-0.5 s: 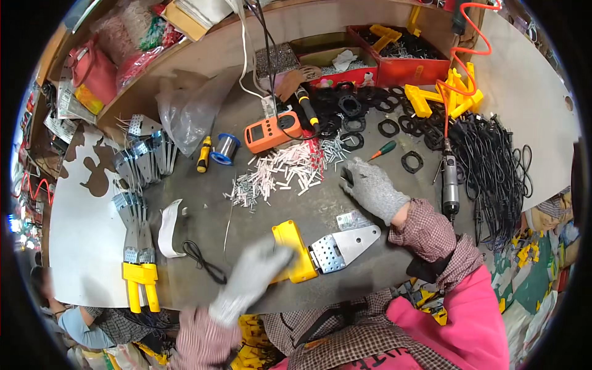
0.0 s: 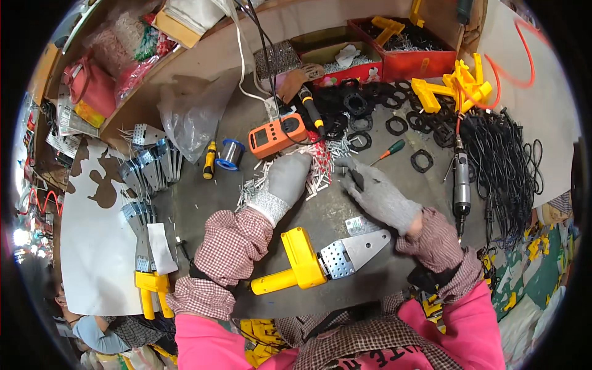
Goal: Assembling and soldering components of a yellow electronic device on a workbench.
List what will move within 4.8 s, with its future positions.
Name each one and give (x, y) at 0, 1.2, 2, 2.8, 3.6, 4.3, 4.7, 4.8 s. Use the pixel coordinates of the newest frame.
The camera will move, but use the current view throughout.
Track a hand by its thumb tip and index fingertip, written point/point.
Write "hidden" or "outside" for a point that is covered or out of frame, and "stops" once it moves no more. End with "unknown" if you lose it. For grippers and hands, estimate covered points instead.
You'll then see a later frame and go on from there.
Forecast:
yellow device with perforated metal heating plate: (317, 262) (331, 259) (316, 260) (319, 240) (318, 241) (323, 238) (316, 234) (314, 233)
silver pneumatic screwdriver: (462, 188) (462, 188) (466, 182) (387, 213) (385, 213) (384, 203) (382, 205) (373, 198)
left hand: (300, 171)/(299, 168) (323, 279)/(324, 253) (337, 265)/(327, 243) (326, 258)/(321, 238) (329, 258)/(323, 238) (321, 245)/(320, 236) (317, 248)/(317, 239) (319, 251)/(320, 239)
right hand: (346, 187)/(345, 171) (342, 272)/(333, 262) (455, 196)/(471, 168) (402, 195)/(398, 184) (405, 196)/(395, 188) (386, 203)/(397, 178) (413, 198)/(402, 177) (403, 186)/(391, 175)

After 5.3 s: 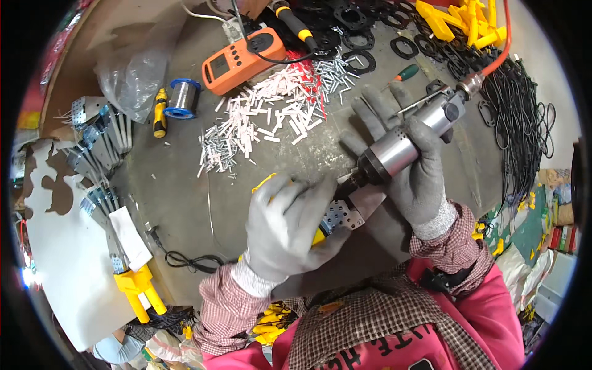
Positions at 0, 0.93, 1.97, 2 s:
yellow device with perforated metal heating plate: (325, 225) (337, 240) stops
silver pneumatic screwdriver: (400, 148) (433, 176) stops
left hand: (328, 228)/(321, 185) (301, 273)/(288, 240) (306, 270)/(289, 241) (305, 270)/(289, 242)
right hand: (418, 119)/(391, 91) (456, 156)/(447, 136) stops

